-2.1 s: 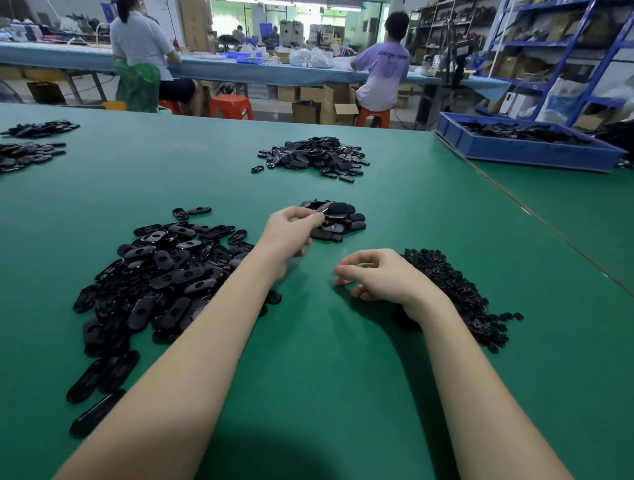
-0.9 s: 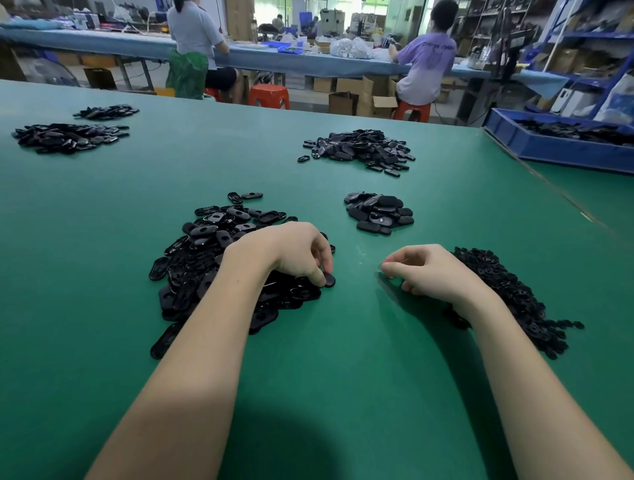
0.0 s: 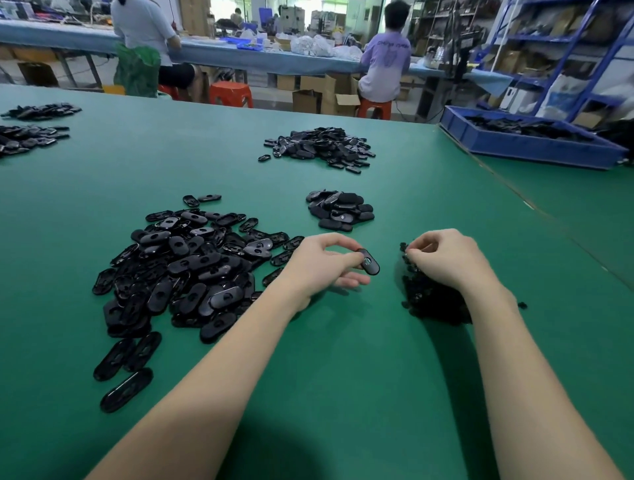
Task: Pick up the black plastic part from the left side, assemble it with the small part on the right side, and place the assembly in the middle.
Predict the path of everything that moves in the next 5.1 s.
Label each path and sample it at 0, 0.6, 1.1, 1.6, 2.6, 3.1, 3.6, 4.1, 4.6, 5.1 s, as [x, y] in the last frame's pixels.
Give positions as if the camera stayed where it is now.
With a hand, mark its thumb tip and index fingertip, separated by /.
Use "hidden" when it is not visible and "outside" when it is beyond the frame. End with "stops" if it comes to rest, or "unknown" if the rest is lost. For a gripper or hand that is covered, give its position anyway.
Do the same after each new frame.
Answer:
black oval plastic shell: [368, 261] [365, 259] [360, 250] [360, 241] [361, 241] [364, 238] [356, 238] stops
small black round plastic insert: hidden hidden [371, 243] [366, 242] [364, 241] [368, 238] [359, 238] stops
left hand: [362, 256]/[361, 252] [356, 256]/[354, 251] [357, 247]/[350, 243] [363, 247]/[351, 240] [365, 248]/[353, 243] [366, 242]/[363, 231] [360, 244]/[350, 234] [359, 248]/[349, 237] [361, 249]/[354, 236] [362, 250]/[357, 237]
right hand: [411, 253]/[405, 255] [406, 273]/[405, 268] [372, 241]/[372, 240] [370, 237]/[369, 238] [368, 239]/[369, 235] [373, 238]/[366, 239] [362, 236]/[362, 236] [372, 234]/[367, 233] [365, 242]/[368, 241] [364, 244]/[366, 241]

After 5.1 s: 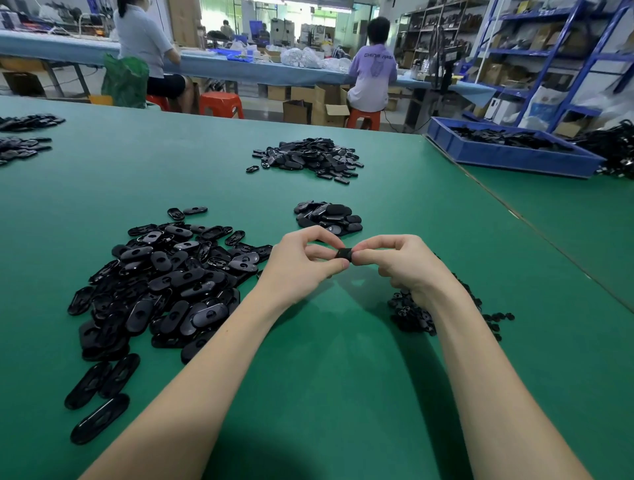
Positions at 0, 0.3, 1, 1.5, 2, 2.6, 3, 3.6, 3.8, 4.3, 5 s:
black oval plastic shell: [344, 254] [344, 256] [342, 256] [336, 257] [339, 256] [330, 209] [327, 204] [317, 210] stops
black oval plastic shell: [244, 267] [244, 267] [244, 267] [244, 267] [244, 267] hidden hidden hidden hidden [247, 270] [299, 260]
left hand: [349, 263]/[343, 251] [344, 262]/[339, 253] [341, 264]/[341, 256] [337, 262]/[336, 255] [333, 264]/[338, 249] [336, 207]/[332, 201] [334, 207]/[327, 201] [305, 260]/[310, 260] [276, 259]/[287, 259] [256, 262]/[255, 255] [304, 261]/[314, 256]
right hand: [350, 257]/[353, 254] [345, 257]/[353, 253] [346, 264]/[355, 264] [338, 263]/[349, 260] [345, 255]/[354, 252] [351, 252]/[350, 252] [350, 254]/[349, 254] [334, 272]/[337, 275] [335, 272]/[338, 275] [331, 273]/[335, 276] [329, 275]/[333, 277]

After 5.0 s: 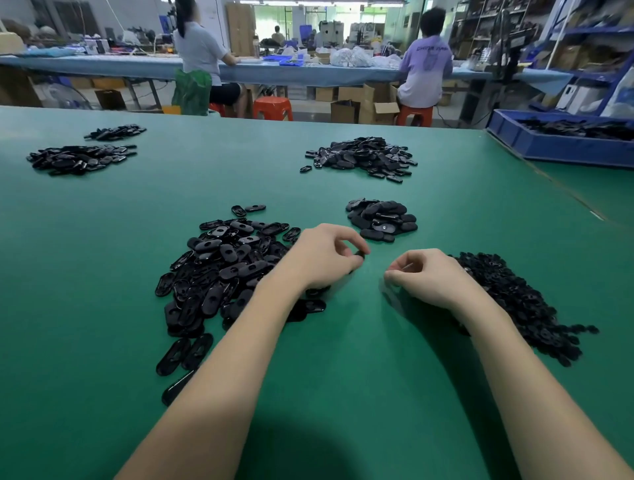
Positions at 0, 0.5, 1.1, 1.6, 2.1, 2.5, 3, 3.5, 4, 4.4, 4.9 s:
black oval plastic shell: [359, 256] [398, 273] [395, 269] [394, 264] [398, 258] [400, 257] [396, 261] [391, 260] [387, 261] [385, 256] [384, 235]
small black round plastic insert: hidden hidden hidden [436, 258] [404, 258] [403, 257] hidden hidden hidden hidden hidden
left hand: [362, 258]/[371, 253] [386, 266]/[389, 264] [381, 267]/[387, 262] [381, 262]/[384, 257] [391, 258]/[389, 251] [397, 260]/[394, 252] [391, 265]/[395, 254] [389, 267]/[389, 257] [388, 267]/[387, 259] [385, 262]/[386, 252] [385, 232]/[382, 224]
right hand: [385, 273]/[388, 275] [460, 274]/[456, 278] [460, 273]/[455, 269] [438, 249]/[435, 257] [408, 257]/[409, 258] [405, 257]/[407, 258] [397, 258]/[409, 262] [394, 263]/[403, 263] [393, 266]/[400, 267] [391, 260]/[400, 257] [397, 266]/[403, 260]

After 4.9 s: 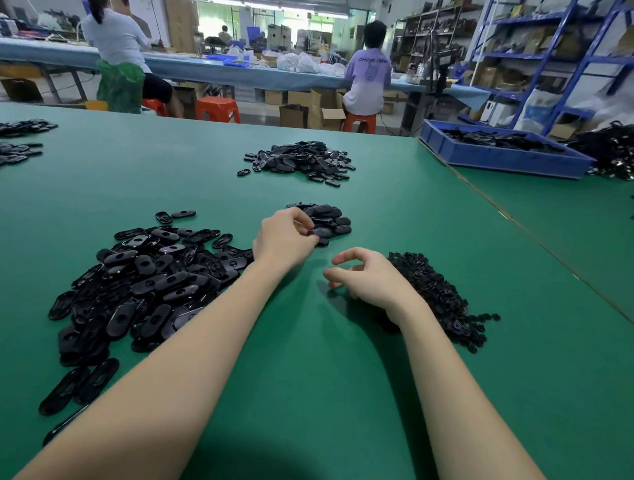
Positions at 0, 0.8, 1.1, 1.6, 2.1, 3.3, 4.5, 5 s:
black oval plastic shell: [233, 263] [233, 263] [233, 263] [232, 263] [314, 262] [325, 268] [319, 256] [319, 258]
left hand: [316, 236]/[313, 228] [266, 252]/[266, 246] [234, 257]/[232, 247] [234, 257]/[237, 256] [316, 261]/[310, 257] [313, 268]/[315, 259] [315, 260]/[310, 249] [319, 265]/[316, 253]
right hand: [326, 269]/[332, 263] [320, 280]/[327, 271] [317, 275]/[327, 270] [318, 275]/[328, 270] [331, 272]/[332, 277] [383, 263]/[378, 264] [330, 256]/[333, 248] [328, 256]/[335, 247]

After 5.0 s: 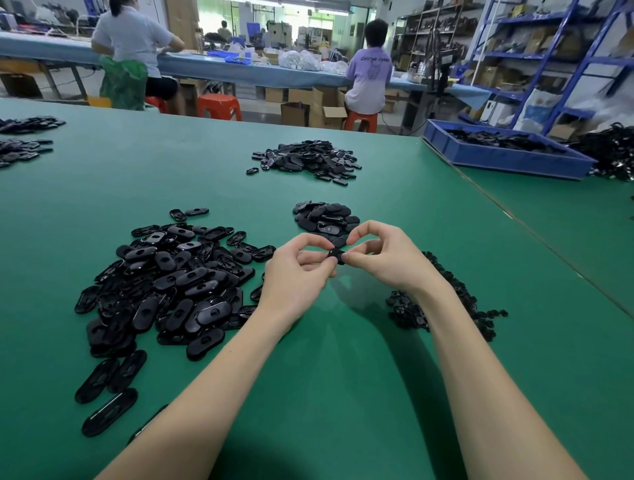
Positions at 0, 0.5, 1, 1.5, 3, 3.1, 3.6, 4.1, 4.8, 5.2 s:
black oval plastic shell: [335, 255] [332, 253] [329, 255] [329, 261] [341, 241] stops
black oval plastic shell: hidden hidden hidden hidden hidden hidden hidden [284, 264] [338, 260] [343, 269]
left hand: [334, 262]/[333, 250] [334, 259]/[333, 247] [331, 264]/[330, 255] [330, 268]/[326, 260] [267, 230]/[279, 231] [263, 237]/[275, 238] [289, 254]/[287, 248] [292, 254]/[284, 250] [335, 260]/[334, 257] [336, 270]/[338, 266]
right hand: [343, 253]/[350, 244] [337, 253]/[345, 255] [336, 256]/[340, 255] [333, 266]/[343, 264] [330, 264]/[332, 266] [322, 269]/[324, 271] [320, 274]/[321, 277] [320, 273]/[321, 276] [346, 243]/[344, 251] [390, 283]/[393, 281]

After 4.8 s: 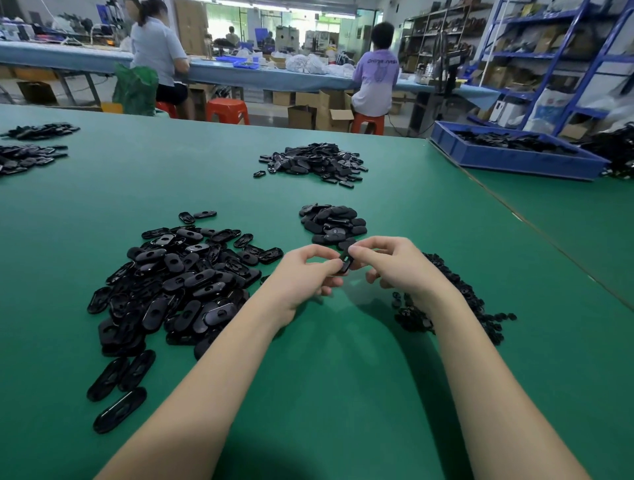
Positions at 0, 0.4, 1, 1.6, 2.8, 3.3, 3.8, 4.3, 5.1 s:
black oval plastic shell: [344, 262] [349, 272] [348, 271] [346, 265] [344, 265] [339, 260] [334, 258] [335, 257] [331, 221]
small black round plastic insert: hidden hidden [374, 270] [350, 262] hidden hidden hidden hidden hidden
left hand: [340, 262]/[340, 259] [342, 272]/[344, 268] [342, 272]/[342, 268] [344, 270]/[343, 261] [342, 267]/[345, 262] [340, 267]/[340, 262] [337, 265]/[338, 258] [336, 264]/[337, 257] [340, 223]/[337, 216]
right hand: [351, 246]/[350, 253] [396, 286]/[399, 284] [375, 267]/[373, 265] [353, 257]/[351, 259] [344, 265]/[349, 262] [344, 266]/[350, 266] [340, 264]/[346, 263] [340, 262]/[348, 261] [354, 263]/[354, 266]

